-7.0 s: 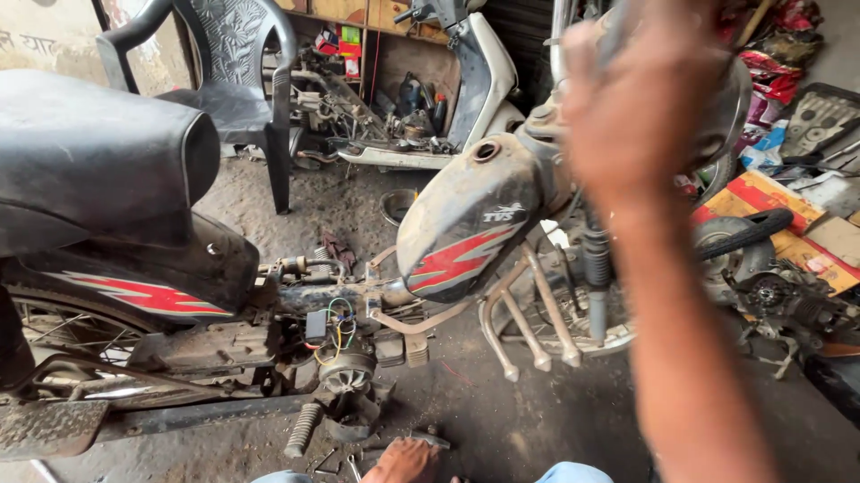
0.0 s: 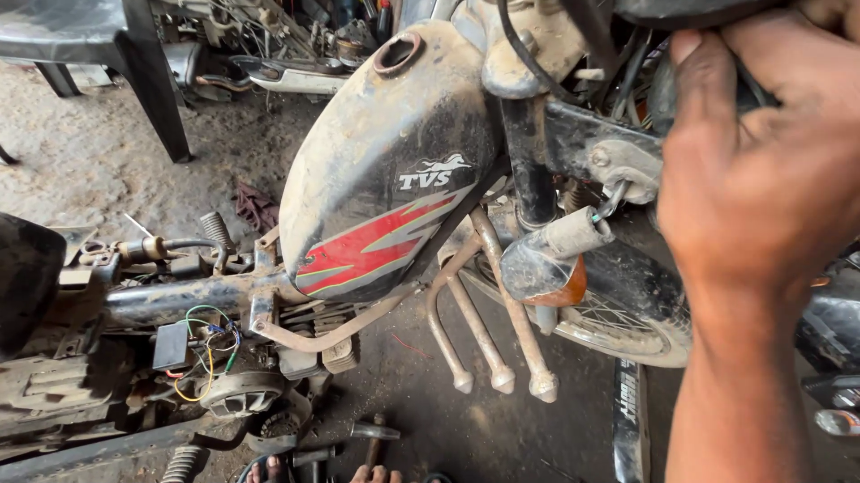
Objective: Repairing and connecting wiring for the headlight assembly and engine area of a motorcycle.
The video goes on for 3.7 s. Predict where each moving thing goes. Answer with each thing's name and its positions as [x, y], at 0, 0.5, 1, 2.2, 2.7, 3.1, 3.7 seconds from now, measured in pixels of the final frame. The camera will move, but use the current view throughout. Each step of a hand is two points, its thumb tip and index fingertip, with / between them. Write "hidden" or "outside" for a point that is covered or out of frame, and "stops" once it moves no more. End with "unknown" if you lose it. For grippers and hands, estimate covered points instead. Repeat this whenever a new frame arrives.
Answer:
grey sheathed cable with exposed red and white wire ends: hidden hidden hidden [586, 184] [599, 180] [605, 179] [657, 172]
motorcycle handlebar and headlight steering assembly: hidden hidden [648, 135] [628, 94] stops

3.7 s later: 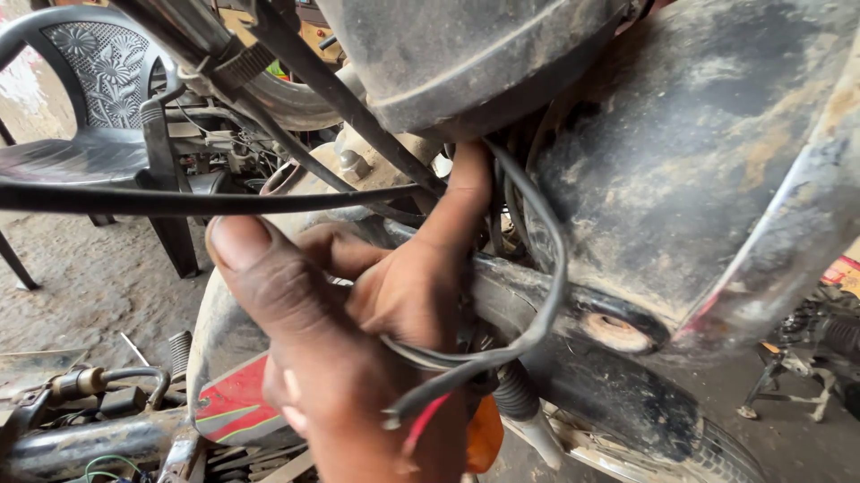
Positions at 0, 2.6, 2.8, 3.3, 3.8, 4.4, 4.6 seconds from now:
grey sheathed cable with exposed red and white wire ends: [554, 293] [538, 296] [452, 296] stops
right hand: [243, 221]/[459, 142] outside/[587, 434] outside/[576, 456] [519, 419]/[534, 358] [496, 354]/[506, 346] [495, 327]/[499, 331] [509, 329]/[512, 317]

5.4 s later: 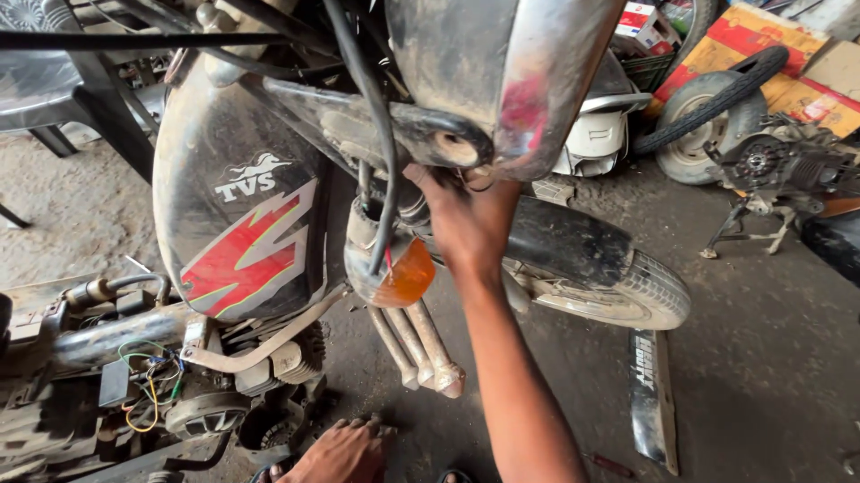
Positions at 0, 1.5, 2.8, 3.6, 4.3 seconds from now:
left hand: [355, 453]/[368, 430] [333, 465]/[341, 440] [338, 474]/[357, 448] [359, 460]/[380, 441] [353, 469]/[363, 451]
right hand: [409, 165]/[448, 126] [396, 169]/[403, 166] [398, 156]/[414, 150] [368, 154]/[383, 161] [460, 172]/[456, 166]

